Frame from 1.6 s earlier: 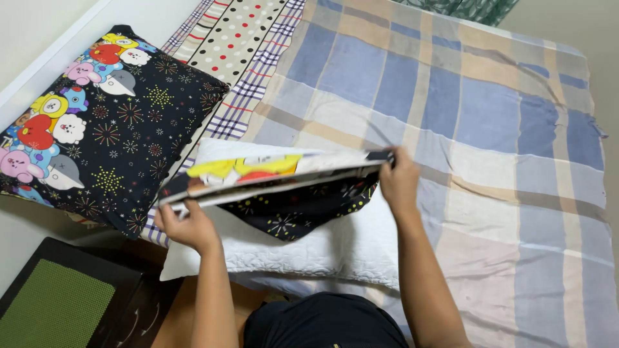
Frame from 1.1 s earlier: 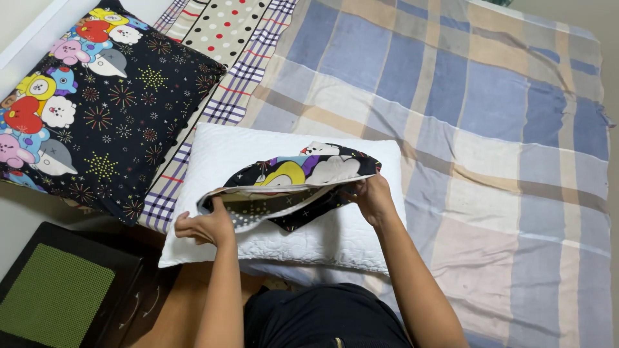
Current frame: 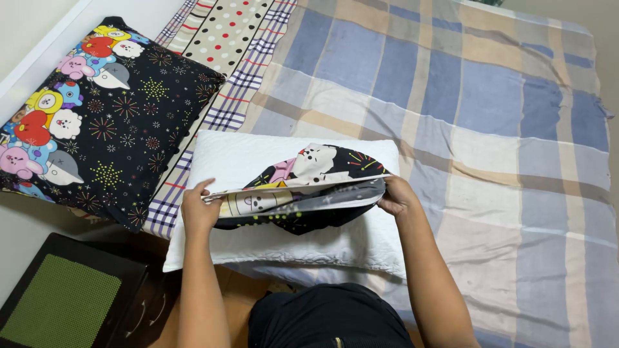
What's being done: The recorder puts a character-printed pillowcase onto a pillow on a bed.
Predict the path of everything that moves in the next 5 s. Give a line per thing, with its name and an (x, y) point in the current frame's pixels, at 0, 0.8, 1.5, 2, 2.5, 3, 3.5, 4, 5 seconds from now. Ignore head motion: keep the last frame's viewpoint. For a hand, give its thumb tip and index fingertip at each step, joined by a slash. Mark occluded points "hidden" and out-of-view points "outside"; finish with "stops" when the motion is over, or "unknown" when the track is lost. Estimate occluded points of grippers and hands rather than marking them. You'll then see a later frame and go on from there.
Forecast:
black character-printed pillowcase: (302, 191) (302, 196) (295, 191) (308, 178) (320, 92) (298, 172) (302, 174) (294, 185) (305, 156)
left hand: (225, 204)/(212, 182) (202, 180)/(214, 159) (200, 189)/(209, 177) (218, 181)/(208, 165) (193, 68)/(193, 34) (228, 201)/(230, 191) (244, 227)/(248, 210) (226, 203)/(233, 188) (227, 139)/(237, 134)
right hand: (376, 174)/(367, 168) (382, 181)/(376, 183) (382, 185)/(390, 179) (391, 158)/(397, 146) (460, 77)/(456, 54) (384, 188)/(386, 182) (398, 183)/(393, 174) (384, 189)/(374, 184) (395, 148)/(389, 140)

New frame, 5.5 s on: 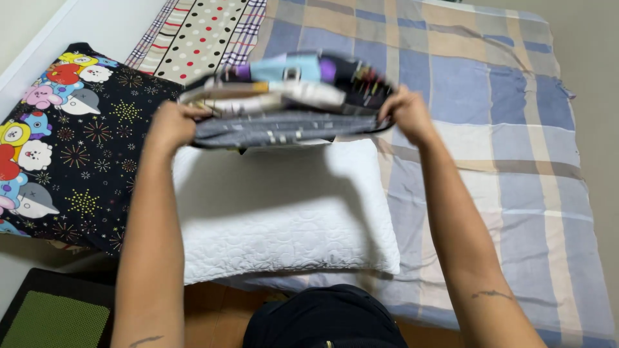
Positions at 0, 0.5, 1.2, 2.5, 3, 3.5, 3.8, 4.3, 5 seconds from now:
black character-printed pillowcase: (288, 102) (294, 156) (287, 71) (307, 118) (293, 121) (293, 126) (290, 112) (289, 113) (289, 187)
left hand: (196, 124)/(209, 113) (228, 165)/(225, 150) (180, 50)/(166, 33) (216, 118)/(208, 109) (205, 101)/(216, 87) (194, 108)/(206, 97) (209, 103)/(193, 89) (210, 148)/(199, 141) (236, 224)/(238, 216)
right hand: (396, 117)/(381, 116) (367, 154)/(372, 137) (396, 41)/(398, 22) (388, 78)/(393, 68) (377, 94)/(374, 86) (383, 92)/(380, 82) (381, 94)/(374, 83) (373, 106)/(377, 90) (361, 197)/(357, 195)

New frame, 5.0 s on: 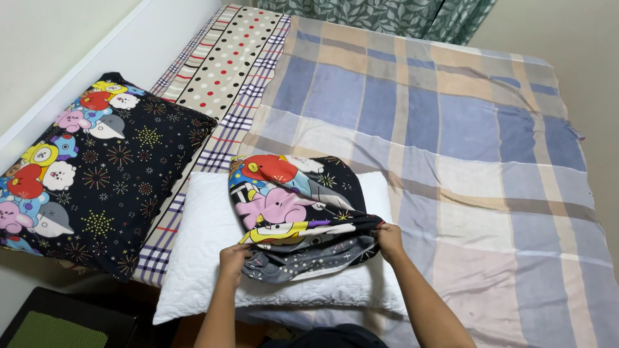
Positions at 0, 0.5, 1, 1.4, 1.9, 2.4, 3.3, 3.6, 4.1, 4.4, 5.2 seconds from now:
black character-printed pillowcase: (302, 217) (301, 217) (304, 222) (305, 210) (313, 185) (309, 223) (299, 219) (313, 225) (314, 231) (311, 231) (301, 224)
left hand: (248, 252)/(250, 244) (237, 253)/(242, 246) (240, 246)/(246, 237) (246, 227)/(239, 212) (248, 199)/(234, 196) (246, 240)/(251, 233) (233, 235)/(235, 223) (229, 246)/(245, 225) (233, 249)/(234, 245) (238, 238)/(242, 222) (248, 232)/(230, 229)
right hand: (373, 231)/(369, 229) (364, 229)/(367, 225) (383, 238)/(374, 228) (373, 223)/(376, 214) (374, 185)/(411, 173) (395, 233)/(391, 234) (387, 240)/(378, 240) (375, 230)/(393, 215) (390, 226)/(395, 224) (391, 235)/(391, 230) (368, 222)/(362, 214)

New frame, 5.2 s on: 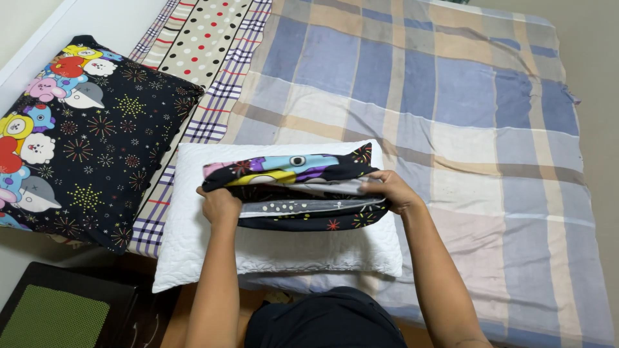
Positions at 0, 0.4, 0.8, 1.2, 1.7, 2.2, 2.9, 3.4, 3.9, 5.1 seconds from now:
black character-printed pillowcase: (295, 189) (304, 191) (309, 198) (305, 195) (315, 193) (320, 158) (299, 212) (307, 211) (306, 205) (308, 219)
left hand: (241, 199)/(222, 196) (222, 201)/(231, 182) (243, 208)/(234, 189) (226, 194)/(233, 189) (237, 201)/(238, 193) (248, 162)/(228, 148) (258, 222)/(253, 209) (287, 232)/(294, 220) (294, 230)/(303, 225) (254, 221)/(261, 205)
right hand: (363, 188)/(357, 180) (359, 201)/(380, 193) (384, 179)/(381, 173) (370, 199)/(376, 182) (379, 183)/(374, 172) (394, 162)/(408, 149) (343, 239)/(342, 236) (277, 211)/(277, 191) (269, 198)/(269, 178) (326, 199)/(326, 191)

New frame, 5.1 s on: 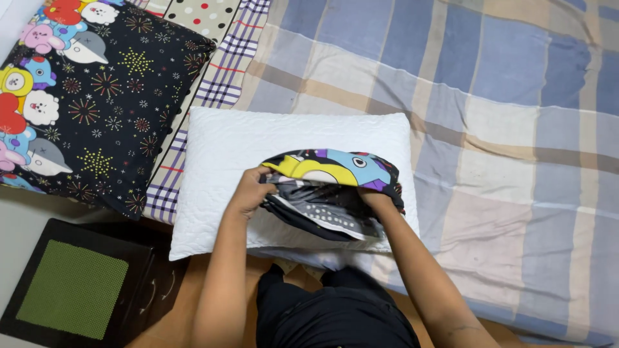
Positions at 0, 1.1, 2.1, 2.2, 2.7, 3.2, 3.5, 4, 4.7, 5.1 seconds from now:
black character-printed pillowcase: (331, 191) (312, 181) (327, 185) (326, 186) (321, 194) (308, 184) (305, 185) (331, 191) (407, 205) (429, 177)
left hand: (276, 190)/(283, 174) (261, 187)/(246, 167) (358, 175)/(369, 172) (359, 174)/(370, 170) (362, 175)/(369, 171) (331, 193)/(332, 189) (254, 177)/(214, 160) (282, 151)/(300, 139) (394, 138)/(399, 123) (419, 126)/(425, 113)
right hand: (352, 171)/(352, 162) (364, 195)/(381, 177) (390, 201)/(397, 190) (389, 201)/(393, 192) (374, 220)/(373, 209) (373, 186)/(373, 176) (369, 190)/(367, 181) (384, 233)/(396, 226) (430, 280)/(434, 281) (428, 250)/(443, 250)

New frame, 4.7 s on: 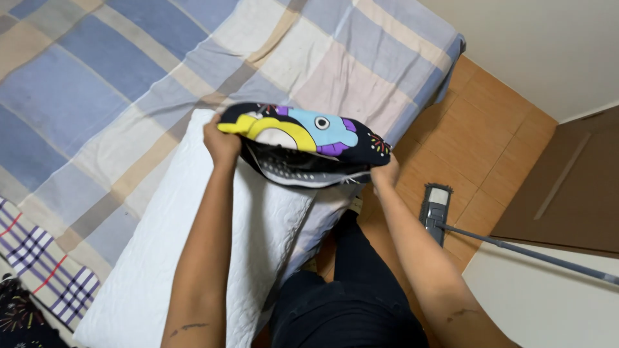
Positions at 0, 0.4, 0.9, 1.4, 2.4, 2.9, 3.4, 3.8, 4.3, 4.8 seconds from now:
black character-printed pillowcase: (305, 143) (287, 110) (300, 122) (312, 112) outside outside (215, 37) outside (82, 318) (177, 264)
white quilted pillow: (232, 246) (232, 246) (232, 246) (227, 216) (220, 182) (263, 200) (261, 214) (279, 214) (278, 227) (309, 211)
left hand: (234, 125)/(221, 114) (234, 97)/(223, 85) (333, 168)/(333, 153) (340, 152)/(346, 127) (295, 101)/(285, 66) unknown
right hand: (375, 154)/(377, 151) (351, 141)/(356, 128) (354, 156)/(356, 142) (353, 154)/(354, 136) (357, 12)/outside outside outside (39, 235)/outside (230, 169)/(186, 154) (319, 106)/(305, 90)

